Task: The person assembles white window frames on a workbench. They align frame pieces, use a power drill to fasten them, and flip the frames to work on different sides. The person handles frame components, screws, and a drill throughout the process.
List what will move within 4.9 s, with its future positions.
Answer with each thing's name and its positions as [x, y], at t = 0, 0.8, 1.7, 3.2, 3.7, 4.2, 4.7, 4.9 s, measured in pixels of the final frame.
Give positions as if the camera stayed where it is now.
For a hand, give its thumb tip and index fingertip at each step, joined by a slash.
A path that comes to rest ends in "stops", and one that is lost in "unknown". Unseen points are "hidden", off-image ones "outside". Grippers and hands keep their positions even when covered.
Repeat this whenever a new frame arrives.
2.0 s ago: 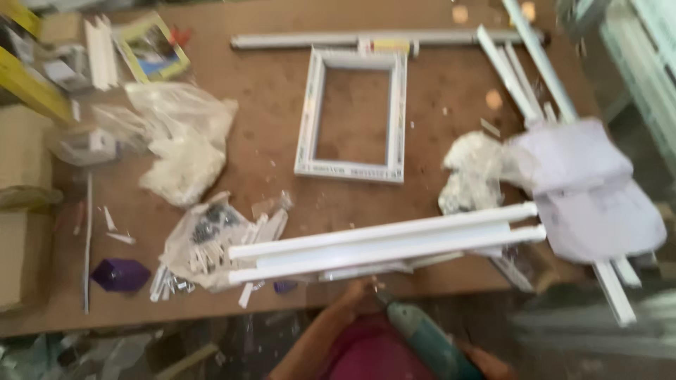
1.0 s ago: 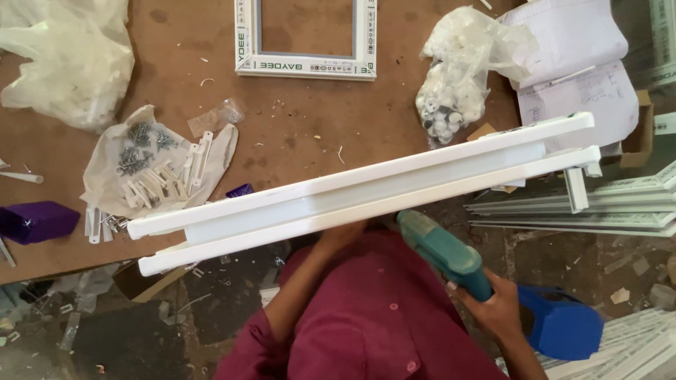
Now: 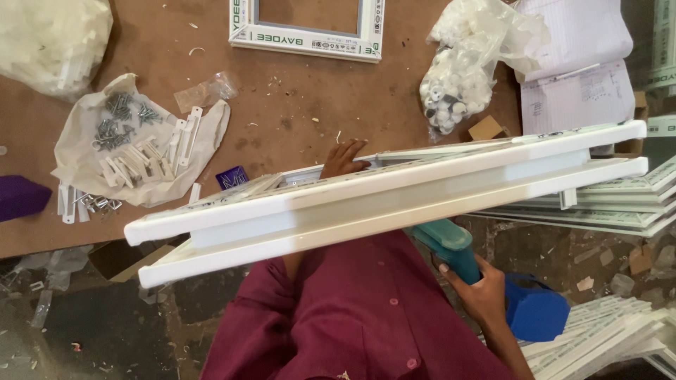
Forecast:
large white window frame: [389, 198] [411, 197] [439, 194] [463, 195] [474, 194] [480, 187] [489, 176] [486, 164]
teal power drill: [448, 243] [461, 242] [463, 234] [418, 168] stops
left hand: [366, 174]/[367, 165] [367, 171]/[368, 165] [371, 170]/[371, 163] [373, 167]/[375, 163] [375, 172]/[376, 163] [379, 169]/[376, 164] [379, 168]/[379, 162] [380, 162]/[381, 155]
right hand: [443, 268]/[455, 258] [441, 241]/[454, 234] [440, 226]/[449, 214] [464, 212]/[469, 191] [465, 206]/[470, 185] [462, 201]/[466, 179] [448, 192]/[452, 168] [423, 205]/[423, 179]

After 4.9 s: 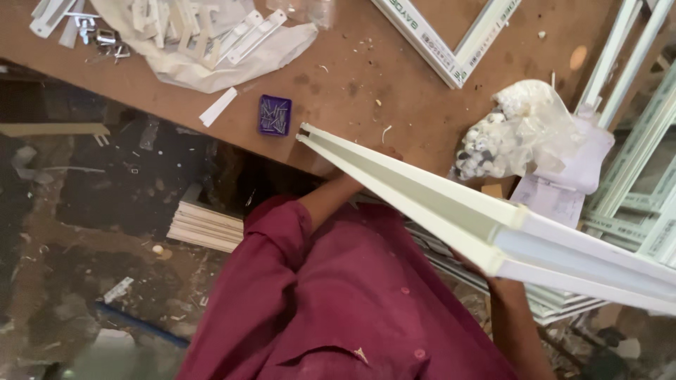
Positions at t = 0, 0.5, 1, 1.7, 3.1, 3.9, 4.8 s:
large white window frame: [486, 224] [495, 221] [495, 205] [495, 201] [487, 193] [448, 208] [347, 136]
teal power drill: [452, 196] [443, 205] [434, 214] [440, 212] [438, 210] [457, 235] [416, 263]
left hand: [398, 174]/[401, 168] [402, 165]/[405, 157] [405, 162]/[410, 150] [406, 162]/[410, 151] [399, 159]/[403, 149] [385, 170]/[389, 160] [387, 176]/[390, 166]
right hand: [452, 234]/[462, 213] [444, 240]/[450, 225] [446, 238]/[456, 228] [448, 241]/[456, 237] [443, 238]/[448, 227] [443, 229]/[451, 218] [409, 283]/[411, 279]

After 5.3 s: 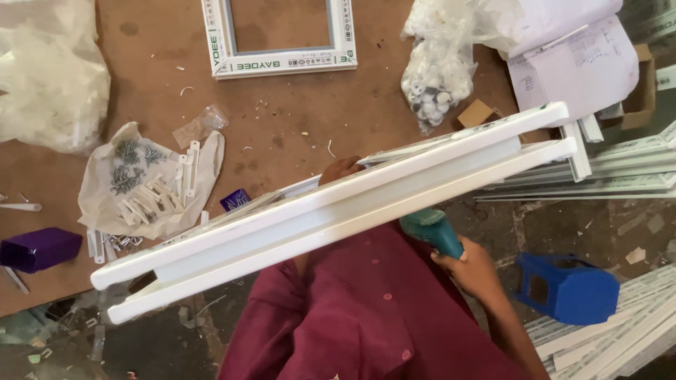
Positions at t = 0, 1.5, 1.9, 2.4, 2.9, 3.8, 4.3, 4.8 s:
large white window frame: [343, 207] [460, 199] [455, 208] [432, 202] [425, 196] [410, 193] [387, 191] [374, 185]
teal power drill: [433, 232] [406, 176] [397, 183] [388, 188] [385, 183] [394, 200] [399, 210] [386, 210]
left hand: [361, 174]/[357, 163] [370, 179]/[367, 171] [368, 182]/[365, 177] [362, 188]/[359, 184] [359, 192]/[357, 186] [355, 191]/[351, 188] [350, 189]/[346, 184] [350, 190]/[346, 183]
right hand: [435, 255]/[439, 249] [454, 213]/[460, 195] [454, 208]/[459, 186] [439, 207]/[440, 183] [417, 206]/[418, 186] [395, 208]/[396, 193] [394, 220]/[401, 196] [381, 225]/[394, 193]

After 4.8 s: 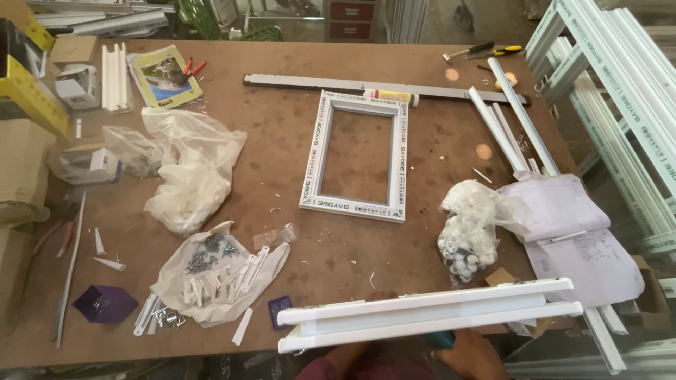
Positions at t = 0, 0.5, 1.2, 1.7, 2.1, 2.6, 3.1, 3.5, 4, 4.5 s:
large white window frame: [428, 315] [432, 304] [421, 317] [417, 307] [419, 308] [409, 309] [357, 293] [328, 316] [365, 288] [381, 296]
teal power drill: [439, 339] [437, 330] [446, 344] [438, 341] [437, 340] [441, 348] outside [501, 352] [466, 316] [466, 315]
left hand: [404, 315]/[401, 309] [402, 315]/[399, 307] [404, 316]/[400, 305] [405, 316]/[401, 303] [406, 316]/[402, 302] [406, 312]/[401, 296] [415, 314]/[412, 296] [414, 322]/[414, 303] [406, 315]/[407, 298] [412, 313]/[414, 294]
right hand: [435, 354]/[448, 324] [450, 350]/[452, 323] [443, 361]/[455, 334] [439, 366]/[452, 343] [437, 363]/[451, 341] [434, 356]/[444, 345] outside [508, 360]/[494, 362] [465, 313]/[456, 316] [457, 312]/[466, 317]

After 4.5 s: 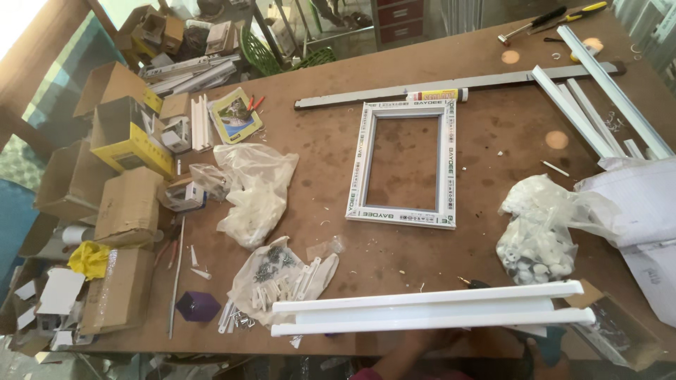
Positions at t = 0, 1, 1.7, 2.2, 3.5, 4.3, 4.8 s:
teal power drill: [539, 336] [497, 290] [488, 285] [492, 289] [488, 287] [488, 290] [489, 292]
right hand: [526, 332]/[541, 338] [511, 321]/[517, 303] [505, 317]/[521, 308] [507, 321]/[529, 314] [505, 324]/[535, 318] stops

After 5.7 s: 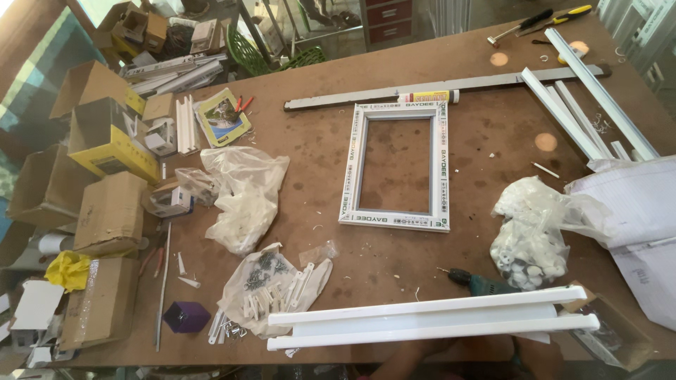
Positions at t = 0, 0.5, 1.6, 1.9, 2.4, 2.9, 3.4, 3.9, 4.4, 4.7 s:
large white window frame: [428, 320] [430, 318] [419, 308] [418, 295] [416, 285] [410, 282] [408, 286] stops
teal power drill: [486, 287] [487, 286] [476, 274] [519, 316] [518, 308] [517, 305] [520, 307] stops
left hand: [462, 328]/[460, 311] [463, 330]/[460, 313] [462, 323]/[458, 302] [455, 327]/[453, 301] [453, 327]/[440, 310] [450, 326]/[439, 312] [453, 327]/[440, 313] [453, 326]/[443, 308] [456, 328]/[450, 304] [456, 329]/[451, 302]
right hand: [511, 320]/[522, 314] [508, 327]/[515, 318] [501, 309]/[536, 305] [500, 307]/[529, 305] [500, 302]/[522, 309] stops

